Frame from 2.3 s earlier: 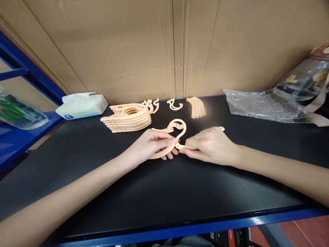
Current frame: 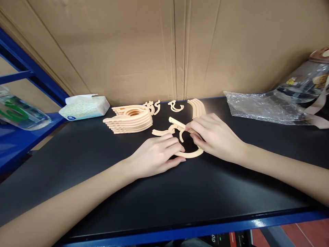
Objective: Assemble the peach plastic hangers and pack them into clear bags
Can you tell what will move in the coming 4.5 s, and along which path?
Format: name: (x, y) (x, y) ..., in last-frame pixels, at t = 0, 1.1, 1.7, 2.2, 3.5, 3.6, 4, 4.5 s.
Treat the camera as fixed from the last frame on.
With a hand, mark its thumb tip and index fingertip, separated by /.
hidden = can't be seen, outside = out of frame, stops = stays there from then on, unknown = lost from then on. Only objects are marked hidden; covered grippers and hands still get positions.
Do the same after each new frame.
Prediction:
peach folding plastic hanger: (187, 141) (197, 139) (198, 138) (197, 134) (202, 126) stops
peach hanger end clip: (163, 134) (163, 134) (172, 132) (171, 132) (172, 134) (174, 135) (174, 139) (173, 143)
left hand: (184, 157)/(182, 153) (181, 149)/(186, 145) (173, 137)/(177, 128) (166, 133)/(174, 127) (174, 135)/(168, 138) (174, 136)/(170, 140) (173, 138)/(169, 146) (180, 148)/(168, 150)
right hand: (196, 132)/(190, 134) (204, 130)/(197, 133) (193, 146)/(195, 147) (195, 142)/(191, 140) (187, 141)/(189, 141) (187, 143)/(189, 142) (186, 144)/(190, 143) (185, 144)/(186, 144)

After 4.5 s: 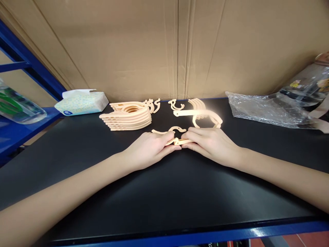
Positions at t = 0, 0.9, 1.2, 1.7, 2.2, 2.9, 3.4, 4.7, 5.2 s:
peach folding plastic hanger: (200, 124) (198, 131) (197, 133) (198, 133) (198, 132) (196, 132) (197, 133) (190, 134) (189, 141)
peach hanger end clip: (171, 141) (172, 146) (173, 148) (174, 148) (172, 148) (170, 151) (169, 153) (171, 151) (164, 163)
left hand: (179, 147)/(166, 149) (178, 148)/(165, 147) (178, 150)/(165, 149) (179, 151)/(166, 148) (176, 151)/(166, 150) (175, 152)/(165, 152) (174, 153)/(166, 154) (173, 152)/(167, 153) (161, 154)/(168, 157)
right hand: (184, 144)/(185, 143) (183, 148)/(185, 150) (185, 150)/(185, 153) (185, 150)/(187, 154) (184, 152)/(187, 156) (184, 152)/(183, 154) (184, 152)/(180, 153) (193, 124)/(188, 130) (193, 127)/(188, 127)

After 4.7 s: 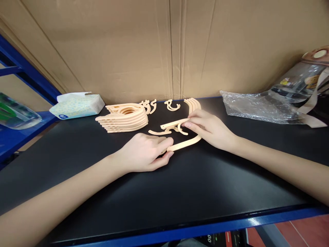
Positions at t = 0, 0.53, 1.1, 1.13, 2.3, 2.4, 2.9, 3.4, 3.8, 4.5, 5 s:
peach folding plastic hanger: (185, 134) (185, 140) (184, 139) (184, 139) (181, 134) (180, 134) (179, 136) (170, 146) (168, 148) (169, 149) (162, 143)
peach hanger end clip: (167, 150) (160, 163) (167, 145) (168, 145) (166, 135) (166, 133) (167, 132) (166, 135) (165, 136) (166, 135) (166, 130)
peach hanger end clip: (168, 131) (168, 131) (168, 131) (168, 131) (168, 131) (168, 131) (168, 131) (168, 131) (168, 131) (177, 131) (181, 136)
left hand: (169, 151)/(163, 153) (157, 154)/(164, 157) (174, 146)/(167, 134) (176, 147)/(167, 136) (164, 142)/(172, 133) (164, 139)/(170, 130) (164, 137)/(164, 130) (166, 142)/(166, 129) (165, 144)/(167, 130) (164, 143)/(168, 132) (163, 133)/(164, 130)
right hand: (188, 124)/(184, 129) (188, 127)/(183, 127) (188, 130)/(182, 128) (188, 130)/(182, 128) (187, 132)/(182, 132) (186, 133)/(181, 134) (182, 139)/(179, 135) (181, 153)/(174, 149) (182, 152)/(175, 149) (185, 135)/(178, 137) (191, 134)/(182, 141)

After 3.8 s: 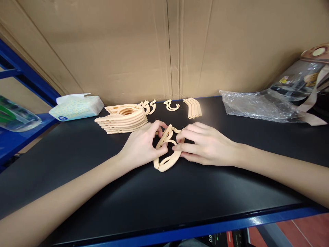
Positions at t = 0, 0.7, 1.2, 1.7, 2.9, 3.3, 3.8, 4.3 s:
peach folding plastic hanger: (168, 149) (169, 150) (162, 143) (161, 144) (165, 139) (164, 135) (164, 136) (162, 140)
peach hanger end clip: (164, 137) (165, 136) (166, 131) (165, 130) hidden hidden hidden hidden
peach hanger end clip: (176, 131) (177, 132) (181, 136) (180, 139) (192, 137) (187, 126) (190, 134) (190, 138)
left hand: (165, 145)/(166, 131) (164, 144)/(167, 133) (163, 133)/(163, 131) (159, 132)/(161, 134) (175, 154)/(185, 144) (172, 145)/(173, 148) (173, 144)/(174, 139) (164, 133)/(169, 132)
right hand: (182, 152)/(175, 149) (184, 135)/(178, 137) (190, 134)/(182, 141) (189, 143)/(184, 146) (192, 137)/(197, 140) (187, 129)/(191, 130) (183, 140)/(193, 141) (184, 145)/(193, 144)

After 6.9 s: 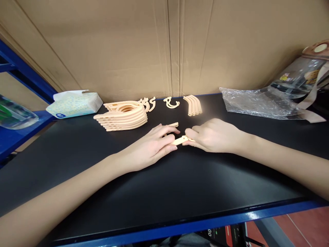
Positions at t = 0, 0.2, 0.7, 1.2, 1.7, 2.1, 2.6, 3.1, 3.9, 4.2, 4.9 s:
peach hanger end clip: (190, 140) (191, 141) (192, 140) (191, 138) (191, 137) (191, 141) (194, 143) (192, 149) (183, 137) (181, 144) (178, 150)
left hand: (176, 148)/(174, 152) (175, 148)/(174, 152) (174, 149)/(171, 154) (174, 149)/(167, 154) (174, 148)/(169, 152) (175, 148)/(170, 154) (175, 149)/(173, 153) (163, 143)/(174, 140) (172, 142)/(174, 128) (169, 135)/(171, 125) (168, 136)/(169, 124)
right hand: (184, 143)/(194, 137) (184, 144)/(194, 138) (183, 146)/(197, 142) (182, 144)/(198, 144) (182, 143)/(198, 145) (183, 145)/(194, 141) (185, 146)/(198, 144) (190, 152)/(194, 151) (191, 144)/(189, 146) (185, 161)/(188, 151) (189, 158)/(185, 155)

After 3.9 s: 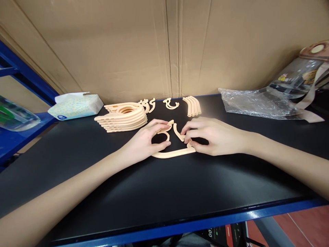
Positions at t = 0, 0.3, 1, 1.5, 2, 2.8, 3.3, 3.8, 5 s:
peach folding plastic hanger: (166, 142) (165, 143) (164, 143) (165, 142) (168, 140) (182, 143) (177, 142) (175, 143) (147, 108)
peach hanger end clip: hidden hidden hidden hidden hidden (170, 140) (166, 147) (165, 149) hidden
peach hanger end clip: (182, 138) (180, 145) (177, 150) (181, 150) (180, 140) (181, 132) (168, 136) (165, 139) hidden
left hand: (172, 143)/(173, 129) (169, 136)/(171, 126) (168, 137)/(168, 125) (168, 138)/(167, 128) (172, 143)/(173, 131) (168, 148)/(177, 132) (176, 159)/(175, 120) (178, 159)/(176, 122) (152, 125)/(145, 91)
right hand: (191, 145)/(188, 147) (184, 162)/(187, 152) (188, 159)/(184, 156) (189, 155)/(184, 156) (188, 141)/(186, 145) (185, 130)/(186, 132) (180, 157)/(175, 132) (181, 156)/(175, 135) (189, 111)/(183, 129)

